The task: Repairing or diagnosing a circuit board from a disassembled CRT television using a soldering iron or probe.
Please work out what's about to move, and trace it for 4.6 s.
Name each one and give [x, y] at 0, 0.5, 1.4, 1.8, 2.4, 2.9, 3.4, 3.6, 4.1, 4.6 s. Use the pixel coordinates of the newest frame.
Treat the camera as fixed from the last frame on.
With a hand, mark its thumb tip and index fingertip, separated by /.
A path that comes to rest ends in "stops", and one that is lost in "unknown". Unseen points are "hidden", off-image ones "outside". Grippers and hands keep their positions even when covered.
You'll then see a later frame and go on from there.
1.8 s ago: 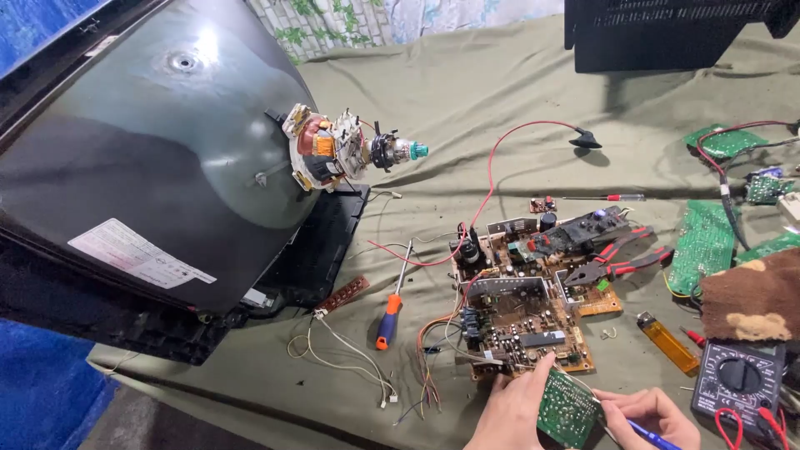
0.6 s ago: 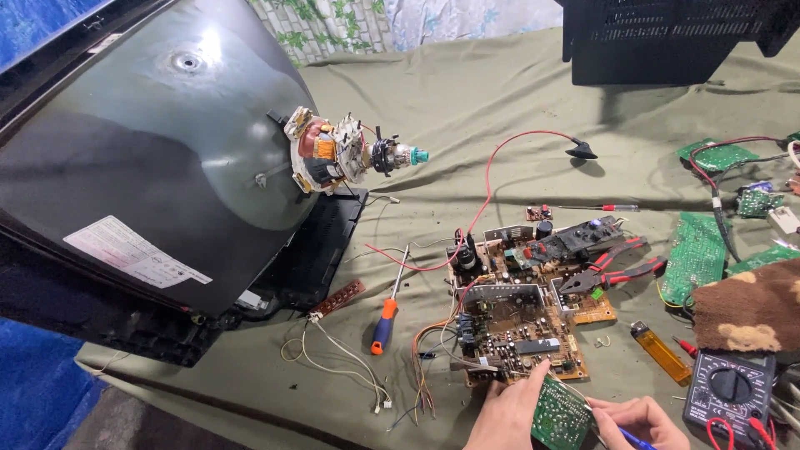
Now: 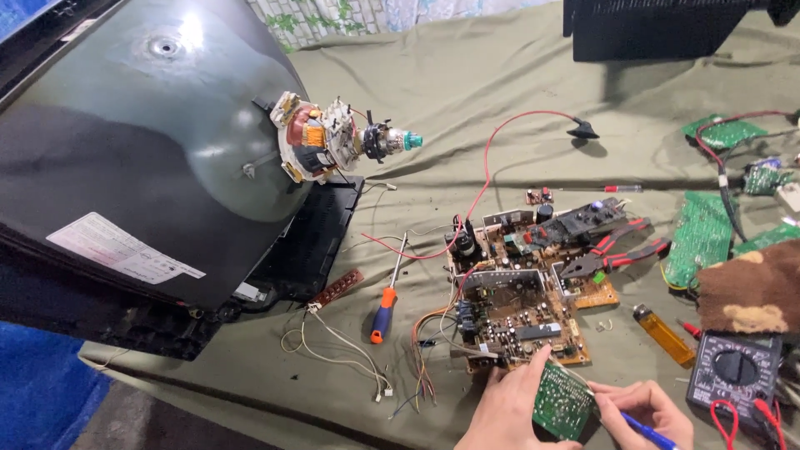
blue tester screwdriver: [640, 427] [660, 441] [662, 439] stops

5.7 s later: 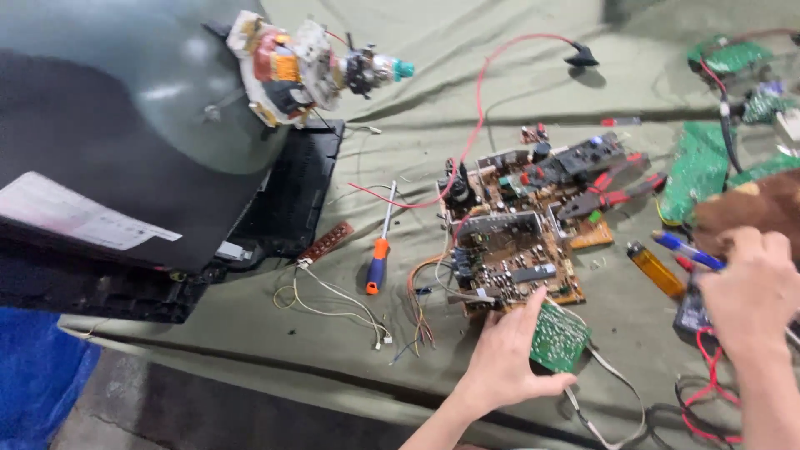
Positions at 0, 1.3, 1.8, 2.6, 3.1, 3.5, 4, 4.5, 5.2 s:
blue tester screwdriver: [695, 254] [592, 305] [577, 302] [578, 302] [586, 311] [631, 303] [597, 313] stops
brown teddy bear cloth: [750, 210] [681, 261] stops
right hand: [709, 269]/[725, 239] [582, 317]/[576, 310] [574, 314]/[564, 305] [581, 318]/[574, 313] [589, 326]/[584, 320] [617, 322]/[616, 317] [588, 327]/[590, 325] [586, 324]/[583, 315] [585, 328]/[588, 320]

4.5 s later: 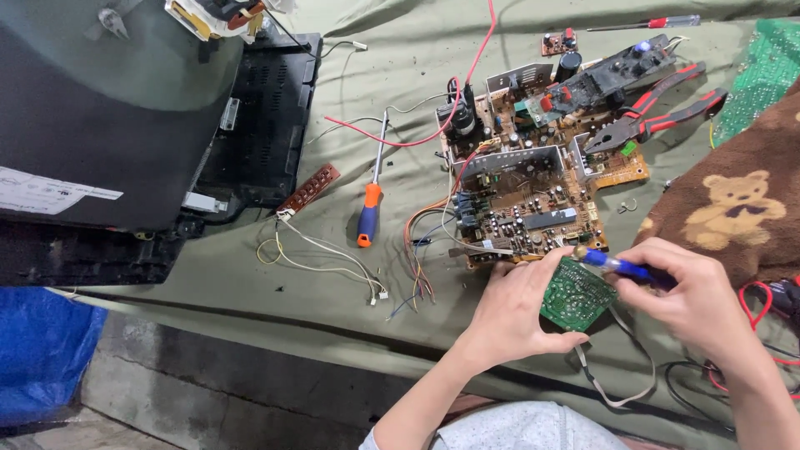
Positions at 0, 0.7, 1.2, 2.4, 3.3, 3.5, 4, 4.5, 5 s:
blue tester screwdriver: [624, 267] [624, 269] [615, 266] [588, 254] [592, 253] [573, 261] [587, 252] [581, 263] [608, 257]
left hand: [585, 341]/[573, 250] [582, 340]/[566, 249] [580, 338]/[559, 251] [580, 340]/[559, 257] [580, 341]/[542, 271] [579, 339]/[543, 269] [577, 340]/[541, 277] [580, 339]/[539, 282] [579, 340]/[547, 263]
right hand: [618, 284]/[615, 274] [615, 286]/[618, 277] [612, 283]/[610, 276] [593, 268]/[583, 256] [578, 263]/[578, 256] [578, 270]/[575, 257] [590, 262]/[579, 252] [592, 271]/[583, 255] [599, 272]/[600, 252]

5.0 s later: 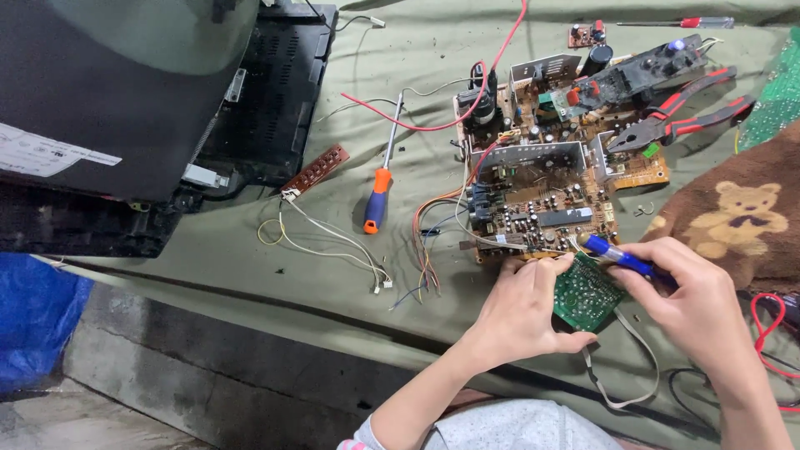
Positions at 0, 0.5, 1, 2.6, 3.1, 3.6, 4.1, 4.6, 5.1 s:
blue tester screwdriver: [626, 260] [609, 259] [612, 249] hidden [728, 347] [760, 351] [716, 345] [667, 337] [674, 339]
left hand: [590, 343]/[562, 262] [590, 341]/[561, 263] [589, 341]/[565, 257] [598, 342]/[575, 240] [601, 341]/[589, 252] [604, 341]/[587, 248] [609, 336]/[575, 239] stops
right hand: [616, 275]/[619, 254] [602, 271]/[601, 264] [598, 265]/[607, 263] unknown

